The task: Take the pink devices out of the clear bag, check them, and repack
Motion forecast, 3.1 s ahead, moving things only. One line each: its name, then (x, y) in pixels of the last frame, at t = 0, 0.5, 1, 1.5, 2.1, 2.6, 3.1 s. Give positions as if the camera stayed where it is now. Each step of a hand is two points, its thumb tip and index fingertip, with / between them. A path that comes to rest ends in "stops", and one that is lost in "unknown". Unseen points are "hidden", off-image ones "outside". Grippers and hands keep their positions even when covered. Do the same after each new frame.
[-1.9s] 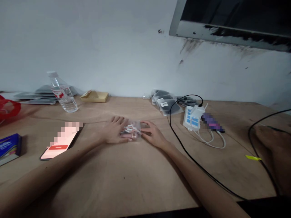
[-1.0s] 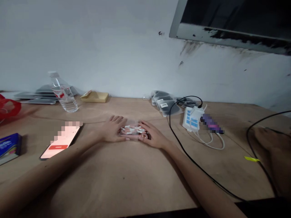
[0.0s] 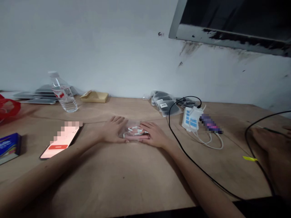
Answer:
pink-handled beaded jump rope: (137, 133) (143, 126) (135, 132) (135, 132) (135, 132) (134, 131) (129, 120)
clear plastic bag: (126, 131) (117, 120) (112, 112) stops
left hand: (129, 142)/(129, 122) (121, 124)/(119, 118) (129, 129)/(130, 121) (130, 136)/(133, 129) (133, 138)/(134, 126) (132, 136)/(134, 125) (135, 125)/(132, 126)
right hand: (139, 140)/(137, 126) (144, 130)/(145, 123) (137, 136)/(134, 125) (141, 131)/(137, 124) (146, 126)/(141, 119) (145, 126)/(139, 122) (147, 118)/(137, 115)

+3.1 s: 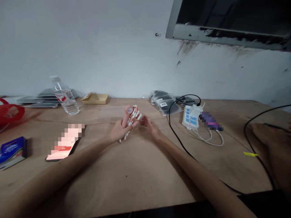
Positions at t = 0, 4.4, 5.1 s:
pink-handled beaded jump rope: (130, 120) (132, 133) (131, 122)
left hand: (135, 125)/(133, 126) (140, 136)/(143, 135) (124, 125)/(125, 123)
right hand: (147, 118)/(137, 115) (139, 107)/(127, 119) (148, 114)/(138, 115)

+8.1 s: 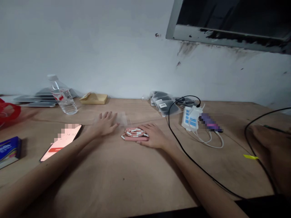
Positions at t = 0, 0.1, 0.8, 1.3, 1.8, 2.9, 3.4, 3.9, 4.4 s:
pink-handled beaded jump rope: (135, 134) (136, 135) (141, 130) (140, 133) (136, 135) (131, 133) (128, 133) (127, 135) (126, 130)
clear plastic bag: (111, 120) (111, 120) (118, 128) (124, 132) (126, 134) (126, 132) (125, 132) (125, 134) (120, 130)
left hand: (118, 123)/(116, 114) (119, 124)/(116, 114) (125, 135)/(125, 118) (132, 141)/(130, 123) (133, 144)/(132, 125) (131, 142)/(130, 124) (132, 142)/(131, 125) (130, 146)/(132, 126) (130, 136)/(128, 122)
right hand: (138, 143)/(136, 129) (139, 143)/(137, 130) (142, 135)/(141, 125) (142, 133)/(140, 121) (145, 129)/(142, 119) (138, 137)/(135, 127) (141, 134)/(140, 124) (143, 133)/(141, 127) (144, 128)/(141, 122)

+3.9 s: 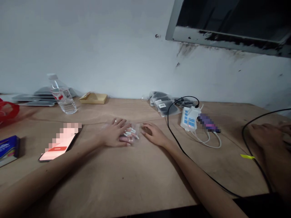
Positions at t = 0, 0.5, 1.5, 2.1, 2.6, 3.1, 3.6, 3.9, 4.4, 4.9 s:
pink-handled beaded jump rope: (127, 135) (125, 130) (127, 132) (126, 137) (135, 138) (135, 134) stops
clear plastic bag: (124, 133) (120, 130) (121, 131) (123, 138) (132, 138) (133, 133) stops
left hand: (129, 146)/(131, 126) (130, 136)/(128, 121) (132, 139)/(128, 123) (125, 127)/(122, 129) (125, 132)/(126, 122) (123, 131)/(123, 126) stops
right hand: (142, 132)/(141, 127) (143, 128)/(140, 122) (132, 141)/(132, 127) (142, 130)/(141, 125) (141, 132)/(139, 123) (142, 135)/(141, 123) stops

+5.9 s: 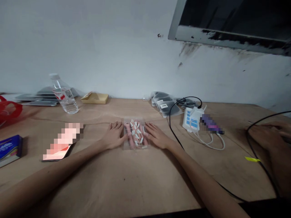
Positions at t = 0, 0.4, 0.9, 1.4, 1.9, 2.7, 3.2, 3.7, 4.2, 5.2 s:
pink-handled beaded jump rope: (136, 134) (132, 137) (128, 131) (129, 132) (129, 133) (135, 131) (135, 133) (140, 132) (147, 128) (137, 130)
clear plastic bag: (135, 134) (130, 137) (125, 131) (127, 131) (127, 132) (126, 130) (125, 132) (126, 130) (120, 125) (107, 112)
left hand: (129, 134)/(126, 125) (126, 134)/(128, 127) (130, 136)/(127, 123) (131, 140)/(128, 123) (131, 141)/(129, 125) (129, 139)/(128, 123) (130, 141)/(128, 123) (129, 139)/(128, 122) (124, 134)/(123, 120) (138, 135)/(135, 124)
right hand: (145, 134)/(143, 125) (146, 132)/(148, 121) (141, 139)/(138, 133) (143, 134)/(139, 126) (141, 135)/(137, 131) (151, 131)/(150, 128) (141, 138)/(138, 126) (143, 138)/(140, 125) (147, 133)/(145, 123) (144, 121)/(140, 116)

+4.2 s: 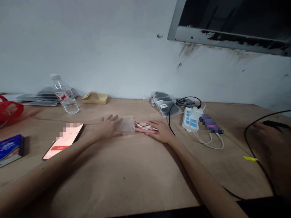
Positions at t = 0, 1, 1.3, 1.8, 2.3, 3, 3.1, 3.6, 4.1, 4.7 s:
pink-handled beaded jump rope: (146, 128) (137, 130) (138, 130) (138, 130) (135, 126) (133, 126) (133, 126) (131, 127) (133, 130) (133, 130)
clear plastic bag: (120, 125) (108, 112) stops
left hand: (124, 133)/(123, 120) (138, 135)/(135, 124) (139, 139)/(139, 125) (134, 134)/(136, 125) (142, 123)/(142, 126) (136, 122)/(141, 126) (136, 122)/(140, 126) (140, 131)/(139, 131) (141, 134)/(143, 132) (140, 135)/(143, 134)
right hand: (147, 133)/(145, 123) (143, 121)/(139, 116) (147, 118)/(142, 116) (151, 116)/(144, 116) (147, 111)/(136, 112) (131, 112)/(128, 106) (131, 112)/(128, 106) (133, 103)/(125, 107) (137, 101)/(123, 110) (137, 100)/(122, 110)

